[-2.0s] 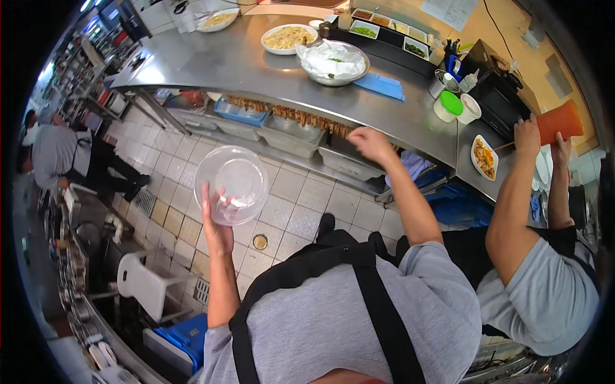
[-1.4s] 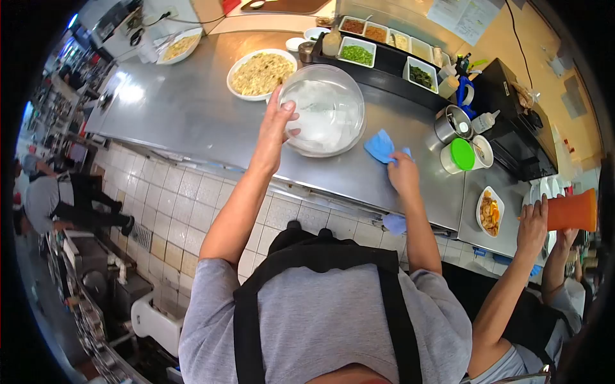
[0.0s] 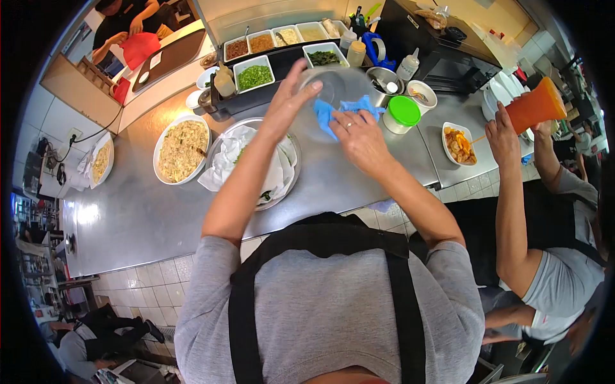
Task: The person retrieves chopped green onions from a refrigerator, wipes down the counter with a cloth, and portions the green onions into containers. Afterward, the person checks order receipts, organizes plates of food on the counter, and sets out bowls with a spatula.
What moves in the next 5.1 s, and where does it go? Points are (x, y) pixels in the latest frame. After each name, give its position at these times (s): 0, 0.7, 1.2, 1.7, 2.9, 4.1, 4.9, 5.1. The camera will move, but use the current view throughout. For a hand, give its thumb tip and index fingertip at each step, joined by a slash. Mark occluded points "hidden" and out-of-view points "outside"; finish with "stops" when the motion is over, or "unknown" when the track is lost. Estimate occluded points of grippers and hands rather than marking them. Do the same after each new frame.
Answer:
clear round plastic container: (338, 99) (343, 132) stops
light blue cleaning cloth: (344, 112) (377, 129) (392, 138) (390, 153) stops
white paper towel: (269, 173) (269, 173) (258, 165) (278, 134) (322, 141) (342, 140) (348, 140) (341, 129)
left hand: (316, 83)/(302, 66) (299, 137)/(294, 124) (243, 171)/(243, 163) (264, 132)/(267, 130) (289, 130)/(286, 109) (328, 148)/(322, 149) (350, 146)/(353, 142) (357, 151)/(360, 146)
right hand: (344, 135)/(333, 119) (337, 162)/(338, 151) (384, 144)/(391, 134) (296, 114)/(285, 107) (347, 126)/(344, 111) (358, 149)/(360, 149) (475, 154)/(470, 152) (473, 151)/(466, 150)

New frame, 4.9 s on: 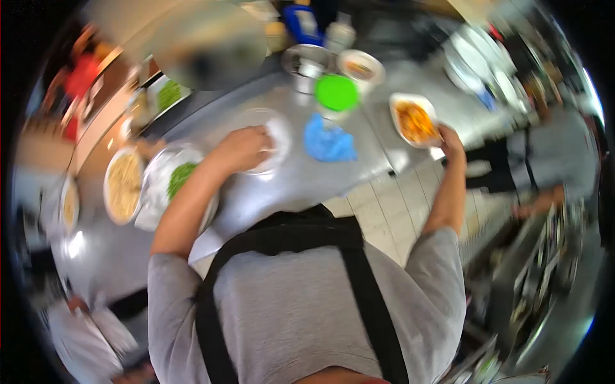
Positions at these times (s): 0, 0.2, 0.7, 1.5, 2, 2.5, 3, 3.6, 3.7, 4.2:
white paper towel: (272, 142) (256, 137) (249, 152) stops
small white dish of orange-sauced food: (415, 120) (414, 119) (395, 144) (113, 260) (102, 254) (93, 227) (92, 225) (87, 176) (86, 167) (82, 163)
round white bowl of fried rice: (125, 184) (125, 184) (125, 184) (125, 184) (118, 183) (112, 180) (103, 181) (100, 144) (106, 132) (101, 132)
left hand: (265, 156)/(269, 150) (264, 168)/(269, 159) (276, 175)/(290, 154) (108, 284)/(110, 278) (99, 276)/(101, 270) (91, 249)/(91, 241) (91, 246)/(89, 239) (81, 196)/(83, 193) (80, 190)/(82, 186) (91, 208)/(90, 204)
right hand: (439, 126)/(433, 124) (435, 124)/(427, 123) (428, 154)/(417, 145) (135, 239)/(141, 232) (125, 207)/(131, 200) (118, 184)/(121, 176) (107, 186)/(121, 170) (105, 149)/(113, 134) (113, 135)/(114, 125) unknown

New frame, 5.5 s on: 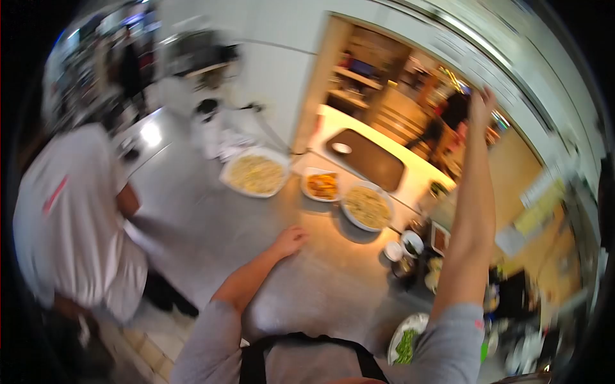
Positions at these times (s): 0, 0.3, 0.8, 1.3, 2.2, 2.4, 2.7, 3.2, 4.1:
white printed order receipt: hidden (189, 24) (189, 24) (202, 25) (252, 269) (255, 271) (253, 267) (389, 59) hidden
white printed order receipt: hidden (173, 30) (173, 30) (186, 26) (215, 245) (227, 243) (219, 226) (214, 241) (204, 205)
left hand: (307, 239)/(305, 236) (252, 154)/(246, 158) (192, 42)/(180, 33) (186, 35)/(180, 25) (230, 281)/(247, 262) (228, 244)/(238, 234) (218, 223)/(230, 216) (212, 246)/(215, 238) (205, 214)/(209, 200)
right hand: (471, 88)/(483, 86) (355, 258)/(348, 250) (296, 295)/(312, 275) (300, 291)/(315, 274) (256, 261)/(258, 260) (259, 261)/(259, 258) (262, 259)/(259, 256) (404, 63)/(401, 63) (394, 53)/(406, 54)

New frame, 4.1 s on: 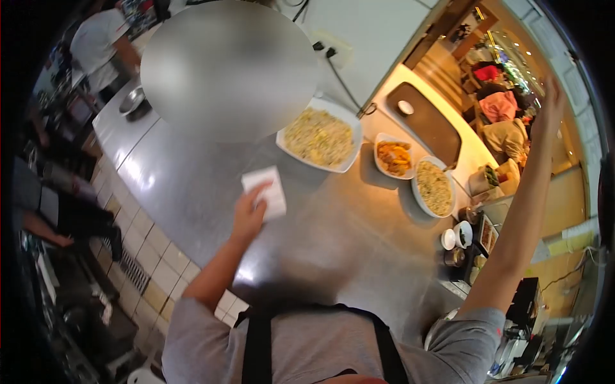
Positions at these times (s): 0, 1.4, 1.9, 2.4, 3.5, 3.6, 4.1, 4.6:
square white bowl of fried rice: (319, 136) (327, 192) (356, 244) (379, 278) stops
empty white square dish: hidden hidden hidden hidden (523, 349) (523, 349) (526, 348) (519, 363)
left hand: (264, 203)/(270, 184) (293, 211)/(294, 202) (325, 260)/(313, 248) (496, 350)/(502, 341) (485, 367)/(484, 365) (485, 367)/(485, 364) (490, 365)/(489, 362) (499, 375)/(497, 371)
right hand: (548, 79)/(549, 79) (374, 342)/(379, 334) outside outside (520, 353)/(522, 353) (519, 349)/(523, 348) (525, 351)/(526, 352) (515, 373)/(517, 373)

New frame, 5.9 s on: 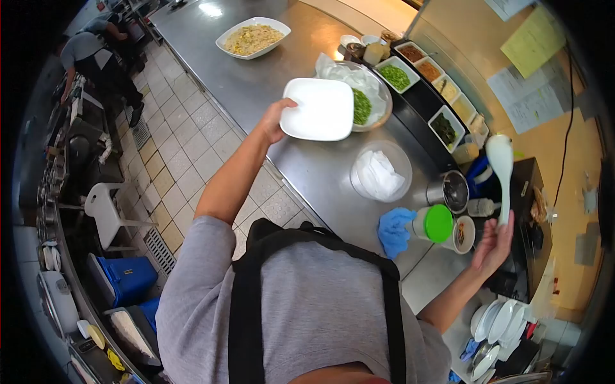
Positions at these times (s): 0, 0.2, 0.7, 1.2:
empty white square dish: (317, 109) (303, 108) (280, 97) (284, 101)
white plastic rice spatula: (502, 171) (431, 162) (399, 136) (374, 86)
left hand: (296, 104)/(305, 105) (283, 98)/(294, 102) (268, 79)/(272, 82) (227, 41)/(230, 46)
right hand: (504, 226)/(508, 212) (427, 213)/(421, 202) (365, 172)/(375, 163) (364, 116)/(373, 116)

